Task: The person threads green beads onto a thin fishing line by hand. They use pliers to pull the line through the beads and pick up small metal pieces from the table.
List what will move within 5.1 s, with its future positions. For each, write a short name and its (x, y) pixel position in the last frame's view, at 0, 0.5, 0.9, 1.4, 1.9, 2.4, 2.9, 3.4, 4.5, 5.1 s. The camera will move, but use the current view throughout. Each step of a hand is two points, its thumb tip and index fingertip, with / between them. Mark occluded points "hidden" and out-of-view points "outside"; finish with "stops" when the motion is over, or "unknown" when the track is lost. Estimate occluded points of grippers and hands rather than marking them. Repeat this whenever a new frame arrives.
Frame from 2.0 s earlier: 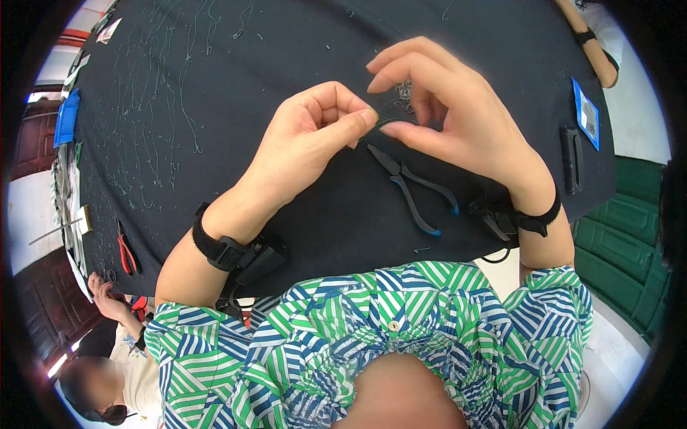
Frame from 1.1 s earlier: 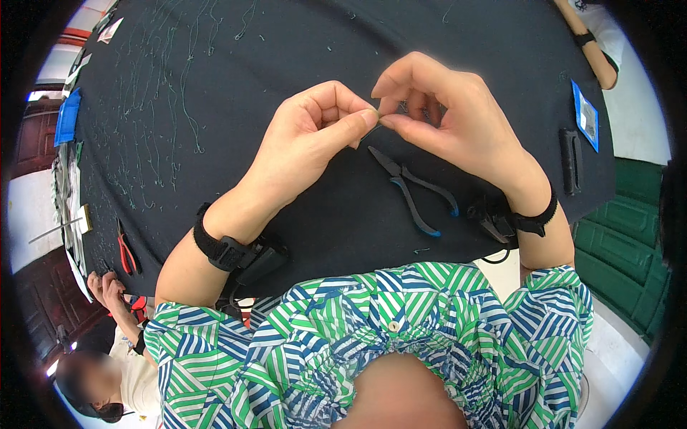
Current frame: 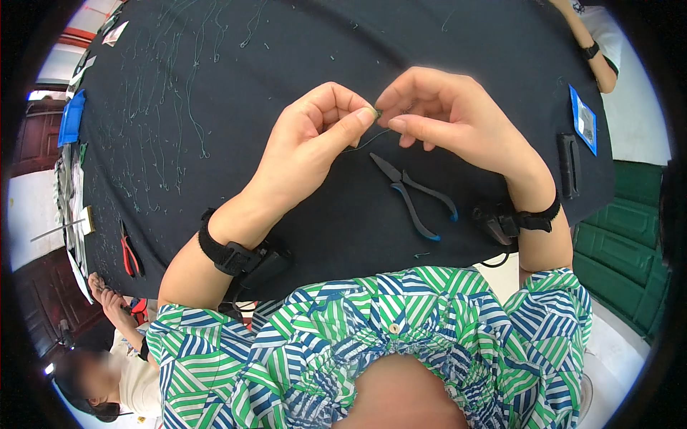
thin green fishing line with beads: (379, 116) (379, 116) (377, 113) (376, 110) (372, 109) (362, 110) (363, 111) (379, 119) (362, 107) (362, 105)
left hand: (372, 116)/(369, 117) (372, 116)/(371, 119) (370, 114)/(370, 116) (363, 109)/(364, 113) (363, 111)/(366, 115) (350, 99)/(351, 103) (352, 101)/(350, 104) (372, 127)/(367, 128) (349, 97)/(351, 100) (348, 98)/(355, 100)
right hand: (398, 126)/(387, 111) (393, 118)/(389, 118) (390, 109)/(380, 112) (390, 115)/(380, 116) (375, 107)/(370, 117) (377, 132)/(383, 131) (380, 129)/(388, 120) (386, 103)/(389, 97) (383, 129)/(391, 120) (379, 120)/(385, 114)

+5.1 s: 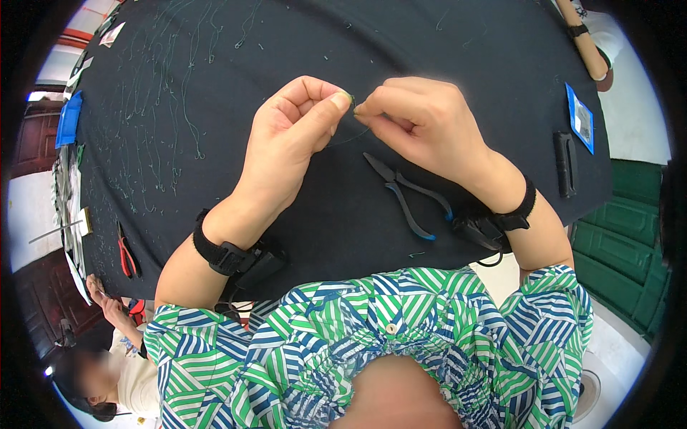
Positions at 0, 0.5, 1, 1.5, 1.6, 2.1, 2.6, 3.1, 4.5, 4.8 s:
thin green fishing line with beads: (354, 105) (350, 106) (361, 109) (347, 105) (347, 102) (351, 94) (353, 108) (375, 120) (373, 117) (373, 111)
left hand: (340, 99)/(348, 101) (336, 92)/(340, 93) (351, 108)/(358, 110) (334, 93)/(335, 93) (333, 93)/(334, 93) (333, 91)/(337, 92) (345, 99)/(347, 102) (369, 128)/(365, 126) (365, 123)/(358, 122) (364, 117)/(354, 120)
right hand: (372, 120)/(378, 114) (365, 133)/(379, 126) (363, 117)/(372, 111) (361, 134)/(369, 124) (362, 128)/(371, 118) (372, 114)/(380, 104) (378, 130)/(373, 123) (381, 106)/(381, 95) (381, 106)/(381, 95) (376, 105)/(378, 104)

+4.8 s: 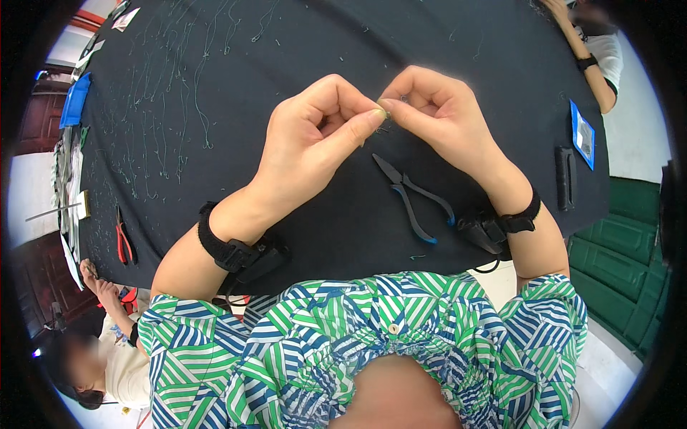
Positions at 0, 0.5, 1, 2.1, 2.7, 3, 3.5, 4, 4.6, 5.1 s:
thin green fishing line with beads: (385, 112) (379, 111) (373, 113) (363, 110) (369, 94) (367, 105) (381, 110) (367, 112) (387, 111) (373, 115)
left hand: (377, 116)/(367, 120) (376, 121)/(368, 121) (366, 104)/(361, 107) (358, 96)/(359, 99) (358, 92)/(356, 95) (364, 102)/(359, 105) (370, 113)/(362, 115) (362, 102)/(359, 105) (373, 119)/(370, 120) (372, 114)/(365, 116)
right hand: (388, 107)/(389, 106) (392, 124)/(394, 112) (390, 136)/(396, 128) (375, 137)/(379, 132) (388, 109)/(397, 104) (380, 119)/(387, 112) (386, 102)/(387, 103) (378, 138)/(383, 131) (386, 112)/(384, 108) (386, 132)/(385, 122)

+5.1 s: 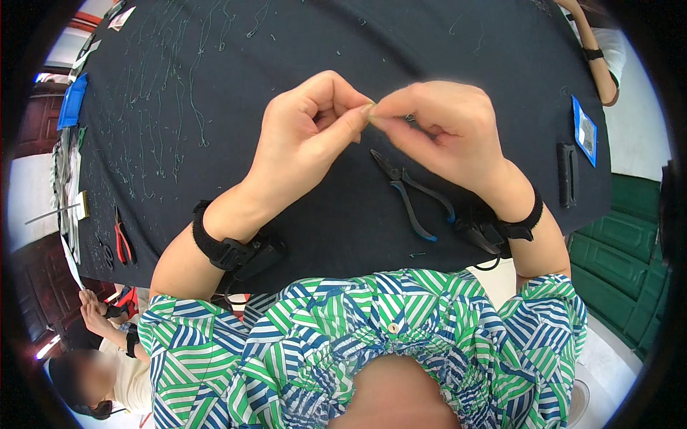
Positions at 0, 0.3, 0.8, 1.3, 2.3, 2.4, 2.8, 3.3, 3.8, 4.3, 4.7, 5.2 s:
thin green fishing line with beads: (370, 110) (392, 119) (372, 112) (373, 113) (341, 85) (335, 97) (338, 110) (341, 108) (344, 114) (329, 133) (329, 142) (335, 144)
black pliers with blue-tipped handles: (401, 181) (401, 181) (401, 181) (401, 181) (401, 181) (401, 181) (401, 181) (399, 190) (406, 189) (431, 101) (409, 100) (404, 98)
left hand: (369, 109)/(363, 112) (378, 126)/(371, 128) (366, 106)/(362, 105) (370, 110)/(367, 110) (325, 67)/(330, 64) (299, 53)/(311, 52) (299, 51)/(315, 57) (323, 65)/(328, 71) (330, 74)/(333, 80) (322, 66)/(323, 72) (327, 72)/(330, 76) (333, 78)/(333, 81)
right hand: (383, 127)/(383, 118) (392, 99)/(394, 86) (381, 138)/(385, 130) (391, 129)/(390, 122) (377, 153)/(379, 148) (377, 172)/(380, 165) (387, 204)/(382, 196) (409, 219)/(431, 185) (427, 209)/(433, 191) (453, 131)/(470, 118) (425, 134)/(448, 115) (422, 136)/(445, 118)

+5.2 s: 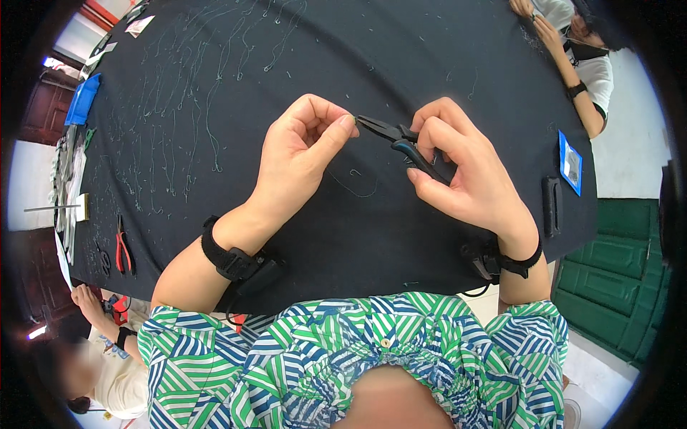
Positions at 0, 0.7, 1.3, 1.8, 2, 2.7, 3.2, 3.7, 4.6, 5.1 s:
thin green fishing line with beads: (346, 180) (351, 181) (374, 90) (427, 63) (430, 66) (374, 108) (391, 159) stops
black pliers with blue-tipped handles: (409, 144) (409, 144) (466, 116) (560, 89) (564, 92) (420, 180) (384, 179) stops
left hand: (348, 121)/(347, 123) (350, 121)/(349, 122) (338, 107)/(339, 110) (327, 98)/(329, 98) (332, 99)/(333, 100) (344, 115)/(346, 114) (381, 163)/(377, 158) stops
right hand: (422, 176)/(443, 161) (423, 173)/(443, 159) (467, 132)/(481, 121) (555, 97)/(568, 106) (559, 98)/(572, 110) (447, 196)/(453, 182) (397, 174)/(394, 155) (406, 164)/(406, 160) stops

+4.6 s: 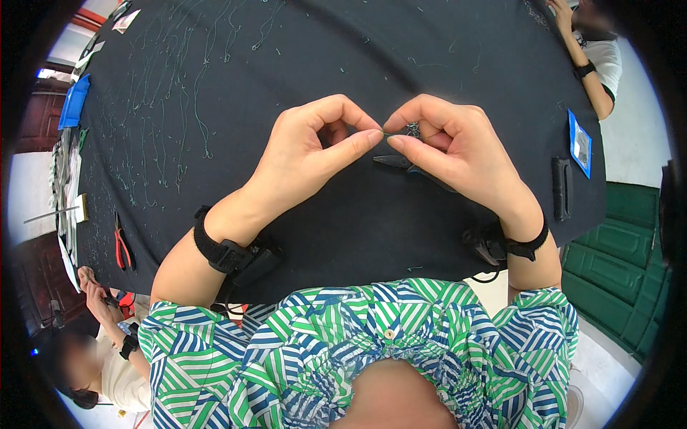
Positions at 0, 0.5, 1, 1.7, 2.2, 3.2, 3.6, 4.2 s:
right hand: (404, 141)/(403, 132) (406, 141)/(406, 132) (408, 143)/(407, 132) (397, 156)/(403, 147) stops

